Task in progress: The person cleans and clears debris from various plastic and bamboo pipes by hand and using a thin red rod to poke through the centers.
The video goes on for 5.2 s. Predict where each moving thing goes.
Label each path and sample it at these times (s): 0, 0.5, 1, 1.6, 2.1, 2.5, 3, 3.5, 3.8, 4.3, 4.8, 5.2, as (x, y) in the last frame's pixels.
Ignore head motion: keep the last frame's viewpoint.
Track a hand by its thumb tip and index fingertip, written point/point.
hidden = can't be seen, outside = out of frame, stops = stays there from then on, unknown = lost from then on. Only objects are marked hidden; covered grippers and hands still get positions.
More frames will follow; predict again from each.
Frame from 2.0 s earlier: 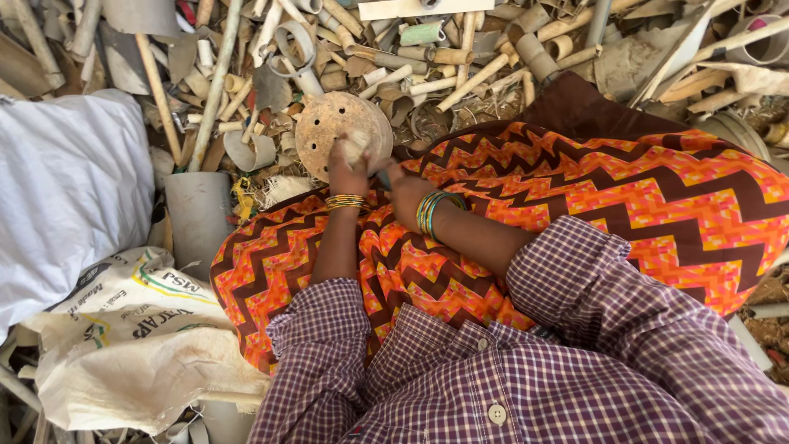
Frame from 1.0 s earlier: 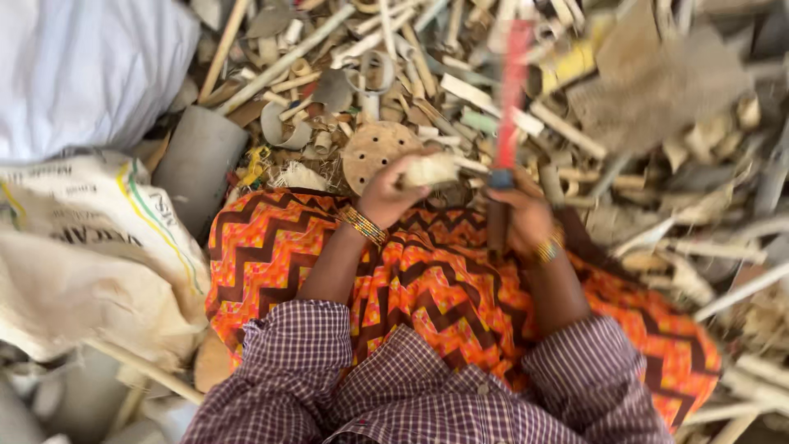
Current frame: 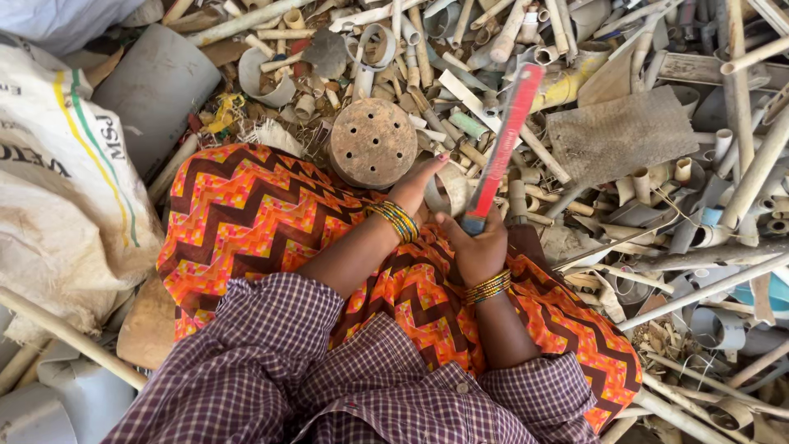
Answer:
short off-white plastic pipe ring: (446, 189) (424, 172) (422, 180) (423, 181) (425, 183) (422, 181) (420, 178) (413, 175) (413, 175) (411, 174) (406, 170) (407, 167)
red-bladed knife with dark handle: (496, 170) (449, 176) (437, 165) (437, 166) (441, 163) (437, 164) (440, 164) (431, 167) (425, 171) (436, 171) stops
left hand: (440, 156)/(447, 161) (415, 144)/(419, 149) (419, 151)/(421, 158) (423, 154)/(424, 159) (424, 158)/(421, 161) (422, 156)/(422, 161) (416, 152)/(415, 159) (407, 146)/(410, 156) (402, 146)/(408, 154) (397, 144)/(404, 153) (390, 140)/(400, 150) (389, 138)/(402, 151)
right hand: (446, 214)/(465, 214) (450, 222)/(468, 198) (443, 219)/(456, 184) (444, 219)/(459, 182) (444, 216)/(458, 181) (442, 219)/(457, 183) (441, 220)/(455, 183) (440, 223)/(454, 185) stops

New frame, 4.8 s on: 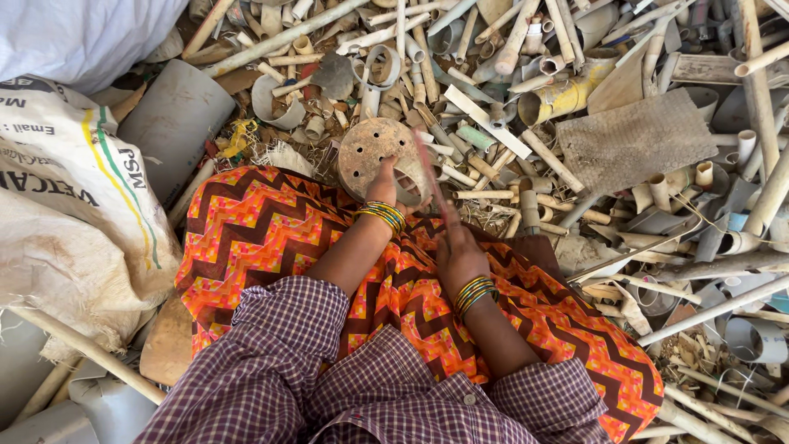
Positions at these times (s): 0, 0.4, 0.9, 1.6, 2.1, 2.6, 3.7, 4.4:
short off-white plastic pipe ring: (411, 184) (411, 181) (404, 177) (413, 181) (451, 198) (435, 188) stops
red-bladed knife with dark handle: (434, 185) (438, 186) (435, 186) (448, 193) (489, 180) (457, 182) (466, 177) (465, 177)
left hand: (394, 155)/(404, 165) (392, 154)/(405, 165) (381, 151)/(401, 159) (394, 154)/(414, 160) (445, 184)/(448, 184) (433, 176)/(431, 178) stops
right hand: (439, 238)/(452, 202) (440, 239)/(452, 203) (439, 239)/(453, 204) (435, 236)/(463, 203) (458, 221)/(476, 213) (460, 222)/(463, 226) stops

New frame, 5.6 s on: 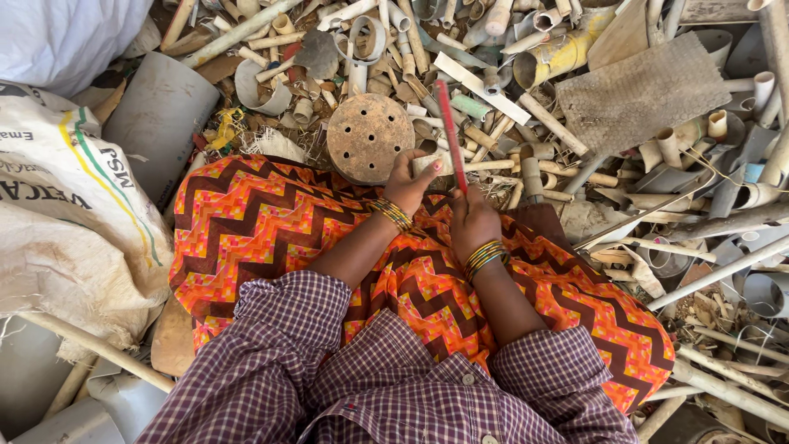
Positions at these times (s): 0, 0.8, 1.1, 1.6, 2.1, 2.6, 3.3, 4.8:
short off-white plastic pipe ring: (430, 166) (435, 172) (417, 174) (423, 171) (408, 182) (404, 190) (401, 199) (427, 204)
red-bladed knife with dark handle: (454, 148) (495, 161) (695, 299) outside (458, 198) (436, 193) (437, 210) (455, 185)
left hand: (436, 164)/(422, 154) (430, 174)/(425, 164) (400, 166)/(413, 164) (409, 161)/(432, 159) (389, 185)/(405, 173) (398, 193)/(392, 173) (402, 202)/(395, 183) (405, 198)/(416, 195)
right hand: (456, 192)/(461, 201) (491, 194)/(483, 201) (682, 291)/(673, 289) outside (464, 237)/(477, 209) (441, 243)/(450, 235) (438, 243)/(448, 229) (449, 233)/(460, 233)

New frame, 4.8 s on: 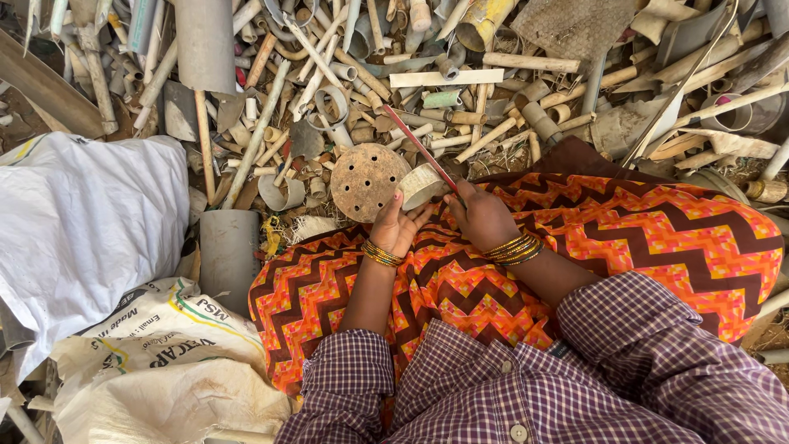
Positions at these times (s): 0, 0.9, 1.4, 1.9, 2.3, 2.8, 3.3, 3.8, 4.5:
red-bladed knife with dark handle: (428, 157) (424, 184) (419, 183) (422, 171) (429, 172) (447, 162) (448, 148) (448, 155) (417, 184)
left hand: (395, 193)/(411, 184) (404, 191)/(388, 180) (400, 192)/(392, 182) (418, 203)/(415, 191) (427, 200)/(412, 187) (438, 189)/(412, 182) (442, 188)/(416, 179) (435, 182)/(408, 173) (423, 197)/(398, 184)
right hand: (448, 200)/(460, 194) (444, 206)/(451, 197) (442, 211)/(448, 199) (444, 211)/(454, 203) (446, 210)/(454, 203) (454, 201)/(461, 188) (449, 197)/(458, 182) (448, 194)/(454, 177) (444, 223)/(454, 209)

